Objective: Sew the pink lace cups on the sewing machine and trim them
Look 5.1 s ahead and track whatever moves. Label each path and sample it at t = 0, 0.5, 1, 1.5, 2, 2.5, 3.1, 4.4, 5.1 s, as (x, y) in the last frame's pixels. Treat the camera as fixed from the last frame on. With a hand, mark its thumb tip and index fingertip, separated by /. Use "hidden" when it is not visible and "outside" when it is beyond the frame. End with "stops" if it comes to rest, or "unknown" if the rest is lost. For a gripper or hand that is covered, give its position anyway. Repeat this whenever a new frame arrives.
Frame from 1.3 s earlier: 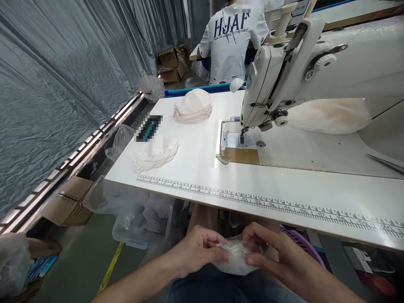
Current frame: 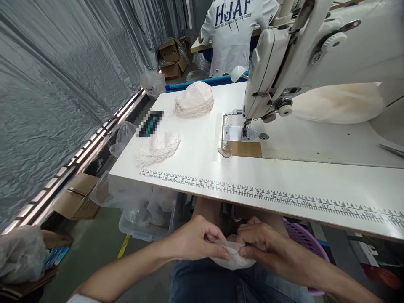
pale pink lace cup: (232, 255) (229, 256) (231, 263) (232, 269) (242, 273) (241, 269) (248, 284) (243, 283) (239, 287)
left hand: (232, 262)/(231, 254) (232, 267)/(231, 256) (233, 265)/(229, 259) (225, 268)/(223, 263) (233, 281)/(229, 275) (234, 280)/(228, 275) (237, 299)/(224, 293) (235, 302)/(227, 293) outside/(221, 299)
right hand: (236, 249)/(249, 267) (240, 259)/(244, 262) (245, 271)/(247, 270) (244, 278)/(249, 280) (256, 292)/(257, 283) (262, 277)/(259, 276) (272, 287)/outside (260, 264)/(255, 287) (254, 267)/(261, 294)

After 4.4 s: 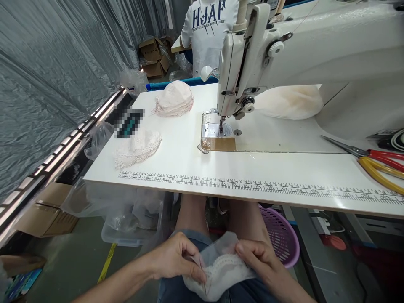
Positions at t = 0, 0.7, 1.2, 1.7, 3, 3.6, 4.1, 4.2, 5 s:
pale pink lace cup: (221, 267) (217, 270) (216, 266) (219, 260) (215, 266) (219, 263) (211, 265) (210, 267) (214, 258)
left hand: (213, 286)/(208, 279) (207, 291)/(202, 285) (208, 279)/(198, 277) (209, 266)/(200, 263) (202, 281)/(193, 279) (210, 268)/(206, 267) (213, 272)/(211, 266) (213, 269)/(211, 266) (210, 266)/(210, 253)

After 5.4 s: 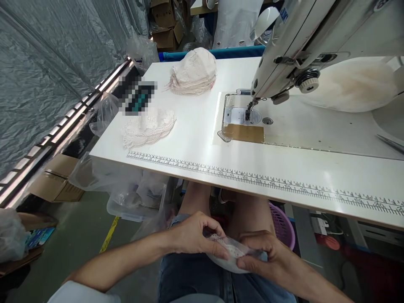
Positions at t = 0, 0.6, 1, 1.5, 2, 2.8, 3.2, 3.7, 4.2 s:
pale pink lace cup: (232, 254) (235, 251) (237, 251) (237, 253) (236, 252) (236, 250) (237, 250) (237, 254) (240, 255)
left hand: (231, 261)/(226, 249) (235, 258)/(232, 246) (238, 249)/(233, 244) (239, 249)/(233, 248) (242, 250)/(235, 252) (245, 258)/(237, 248) (242, 256)/(230, 249) (240, 261)/(229, 253) (245, 265)/(231, 256)
right hand: (238, 268)/(247, 275) (237, 253)/(249, 267) (237, 253)/(248, 266) (240, 260)/(247, 269) (236, 254)/(241, 260) (237, 255)/(251, 266) (240, 260)/(247, 266) (242, 273)/(253, 275) (247, 272)/(250, 268)

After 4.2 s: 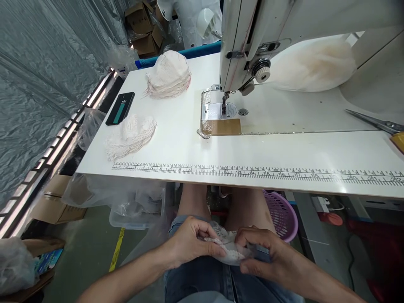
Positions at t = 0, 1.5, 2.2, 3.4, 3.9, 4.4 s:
pale pink lace cup: (230, 247) (226, 245) (229, 250) (221, 219) (224, 240) (220, 249)
left hand: (232, 257)/(222, 250) (230, 250)/(227, 251) (226, 242)/(223, 243) (211, 219)/(215, 218) (221, 255)/(216, 246) (214, 260)/(216, 251)
right hand: (237, 263)/(240, 259) (230, 253)/(233, 256) (240, 258)/(240, 258) (225, 225)/(221, 226) (233, 241)/(235, 247) (226, 247)/(231, 251)

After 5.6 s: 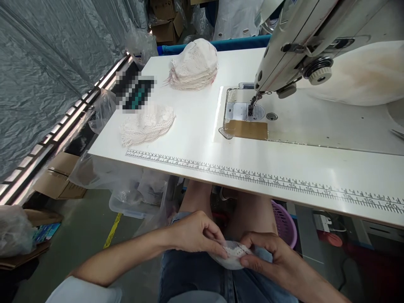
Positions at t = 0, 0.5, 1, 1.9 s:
left hand: (231, 261)/(230, 254) (236, 261)/(233, 254) (233, 260)/(229, 254) (241, 269)/(232, 263)
right hand: (238, 258)/(241, 263) (236, 258)/(239, 263) (233, 250)/(238, 262) (234, 259)/(240, 264)

